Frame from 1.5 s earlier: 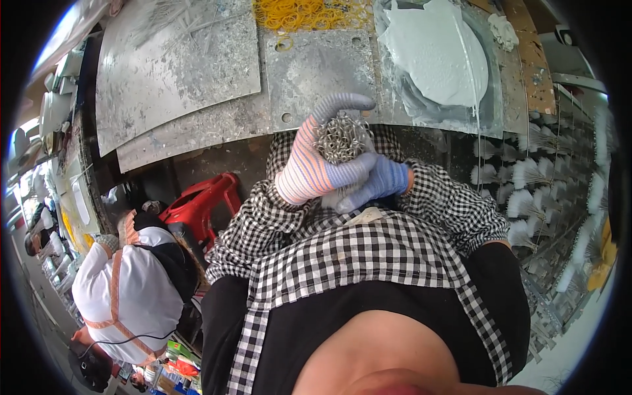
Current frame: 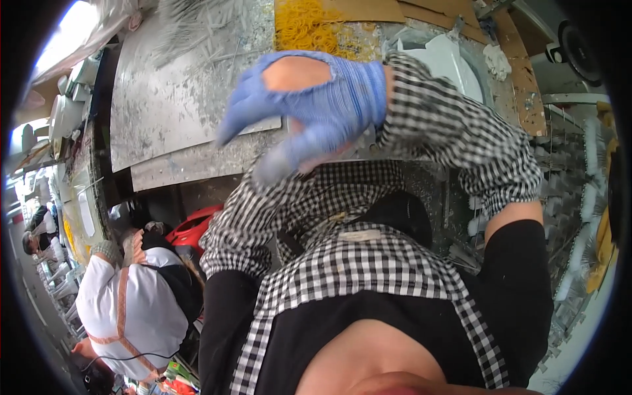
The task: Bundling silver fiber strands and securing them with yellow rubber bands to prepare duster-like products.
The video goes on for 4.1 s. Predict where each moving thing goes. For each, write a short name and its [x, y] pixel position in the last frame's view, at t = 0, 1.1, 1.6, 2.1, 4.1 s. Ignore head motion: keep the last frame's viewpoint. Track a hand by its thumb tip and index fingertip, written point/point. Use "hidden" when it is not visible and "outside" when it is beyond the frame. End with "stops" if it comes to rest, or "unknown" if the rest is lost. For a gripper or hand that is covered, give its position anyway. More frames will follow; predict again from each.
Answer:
bundle of silver fiber strands: hidden [338, 133] [336, 167] [342, 181] [354, 174]
left hand: [311, 141]/[303, 118] [348, 170]/[338, 95] [341, 151]/[334, 109] [326, 159]/[345, 149] [371, 234]/[363, 186]
right hand: [284, 198]/[244, 158] [329, 151]/[323, 110] [340, 146]/[334, 109] [339, 204]/[334, 148] [352, 210]/[348, 190]

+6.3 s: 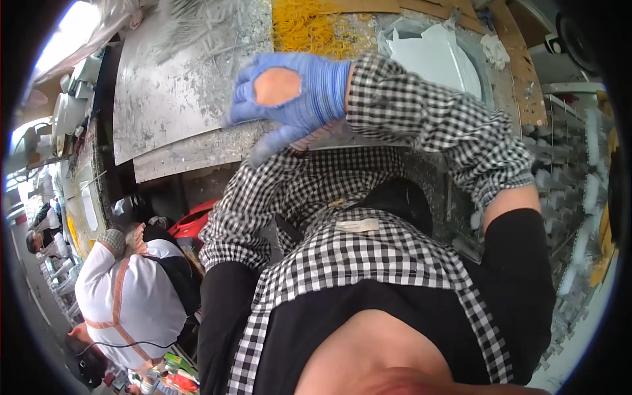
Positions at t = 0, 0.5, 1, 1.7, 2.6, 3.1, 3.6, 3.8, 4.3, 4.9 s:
bundle of silver fiber strands: hidden [318, 98] [312, 101] [331, 155] [324, 108] [316, 109] [316, 115] [277, 97] [311, 110] [339, 134]
yellow rubber band: hidden hidden hidden hidden hidden hidden [307, 32] [320, 51] [325, 69] [335, 102]
left hand: [312, 108]/[312, 92] [351, 101]/[343, 76] [332, 104]/[333, 95] [367, 168]/[366, 80] [342, 106]/[335, 95] [331, 107]/[324, 95] [328, 110]/[322, 104] [300, 90]/[298, 82] [336, 105]/[331, 101] [365, 125]/[363, 125]
right hand: [264, 158]/[231, 113] [334, 142]/[313, 65] [305, 148]/[326, 66] [328, 167]/[316, 101] [318, 134]/[327, 81] [315, 46]/[310, 38] [312, 35]/[310, 29] [323, 46]/[325, 45] [360, 121]/[331, 102] [348, 119]/[318, 73]

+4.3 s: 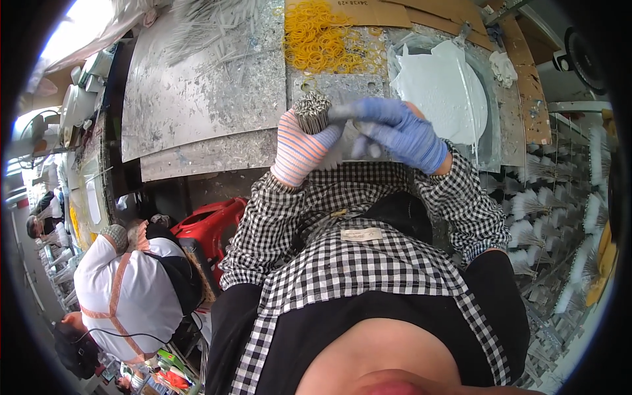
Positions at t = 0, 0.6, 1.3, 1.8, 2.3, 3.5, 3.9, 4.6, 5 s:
bundle of silver fiber strands: [318, 123] [343, 151] hidden hidden hidden hidden hidden hidden hidden
yellow rubber band: [334, 84] [341, 118] hidden hidden hidden hidden hidden hidden hidden
left hand: [343, 120]/[338, 116] [369, 143]/[368, 142] [365, 133]/[359, 102] [339, 116]/[356, 105] [405, 102]/[377, 83] [451, 62]/[442, 56] [483, 104]/[466, 95] [487, 104]/[471, 99] [488, 107]/[471, 103]
right hand: [365, 138]/[338, 118] [352, 138]/[326, 90] [322, 145]/[310, 127] [318, 167]/[297, 141] [321, 121]/[321, 81] [433, 97]/[443, 83] [421, 97]/[427, 72] [418, 93]/[428, 71] [416, 99]/[427, 72]

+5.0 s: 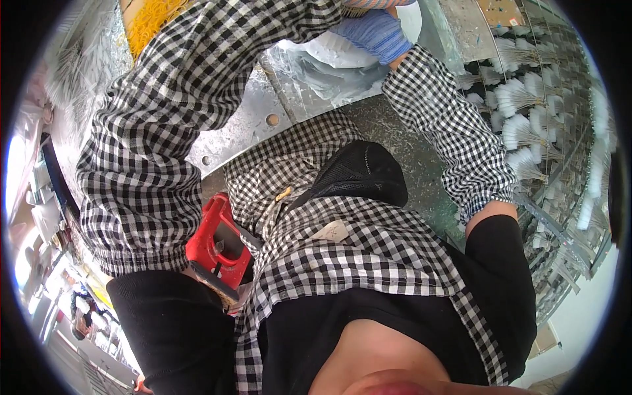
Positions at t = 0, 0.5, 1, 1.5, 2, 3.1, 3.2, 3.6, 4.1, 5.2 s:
bundle of silver fiber strands: hidden hidden hidden outside [209, 101] [216, 107] [220, 104] [224, 92] [161, 114] [227, 94]
yellow rubber band: hidden hidden hidden hidden hidden hidden hidden hidden [137, 126] [197, 60]
left hand: outside outside/[379, 4] outside outside [248, 126]/[237, 89] [255, 118]/[231, 95] [256, 118]/[232, 95] [257, 121]/[225, 100] [168, 119]/[133, 90] [224, 92]/[220, 48]
right hand: [310, 25]/outside [308, 25]/outside [312, 22]/outside [378, 1]/outside [265, 170]/[236, 178] [290, 160]/[275, 149] [290, 159]/[277, 149] [293, 157]/[279, 147] [314, 135]/[306, 122] [252, 104]/[244, 71]

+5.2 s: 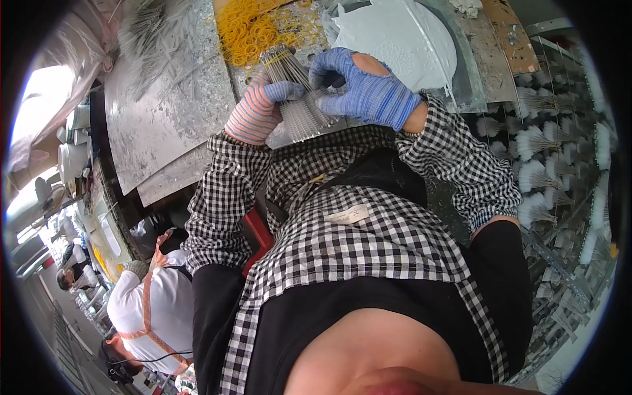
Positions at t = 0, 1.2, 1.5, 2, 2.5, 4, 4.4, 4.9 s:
bundle of silver fiber strands: [295, 94] [366, 47] [396, 42] [398, 48] [282, 61] [287, 105] [305, 76] [370, 27]
yellow rubber band: [278, 58] hidden hidden hidden hidden [256, 73] [290, 42] [373, 15]
left hand: [295, 90]/[296, 55] [394, 18]/outside [395, 47]/[407, 22] [390, 50]/[407, 30] [241, 67]/[268, 47] [276, 86]/[278, 64] [319, 63]/[313, 33] [402, 29]/outside
right hand: [319, 104]/[317, 78] [385, 44]/[393, 30] [387, 54]/[395, 43] [382, 61]/[394, 51] [412, 106]/[422, 96] [366, 85]/[367, 74] [340, 100]/[346, 83] [378, 56]/[381, 37]

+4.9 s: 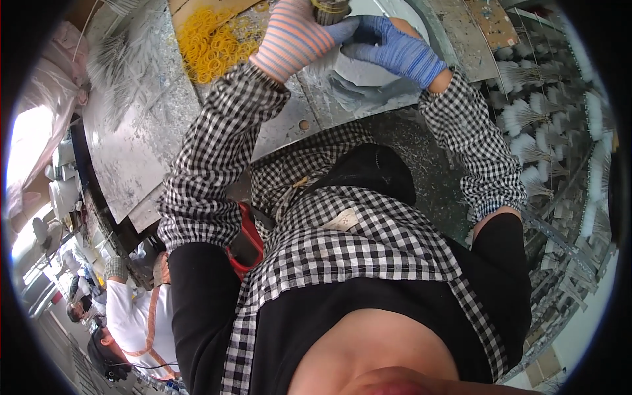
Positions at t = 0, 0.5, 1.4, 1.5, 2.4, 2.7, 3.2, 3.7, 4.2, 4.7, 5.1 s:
bundle of silver fiber strands: [330, 22] [362, 29] [305, 60] [305, 72] [88, 90] [79, 90] [102, 63] [129, 3] outside outside outside
yellow rubber band: [331, 8] [307, 20] [265, 46] [253, 46] [78, 93] [81, 81] [87, 60] outside hidden hidden hidden
bundle of silver fiber strands: hidden hidden outside outside outside outside [126, 1] outside hidden outside outside
left hand: [362, 19]/outside [362, 43]/[371, 12] [285, 30]/[302, 27] [278, 46]/[305, 39] [83, 74]/[77, 75] [86, 59]/[84, 59] [95, 49]/[88, 52] outside/[114, 0] unknown
right hand: [343, 50]/[345, 29] [348, 44]/[356, 33] [405, 31]/[411, 24] [405, 28]/[411, 20] [90, 34]/[92, 26] [97, 46]/[100, 42] [100, 12]/[91, 7] outside unknown

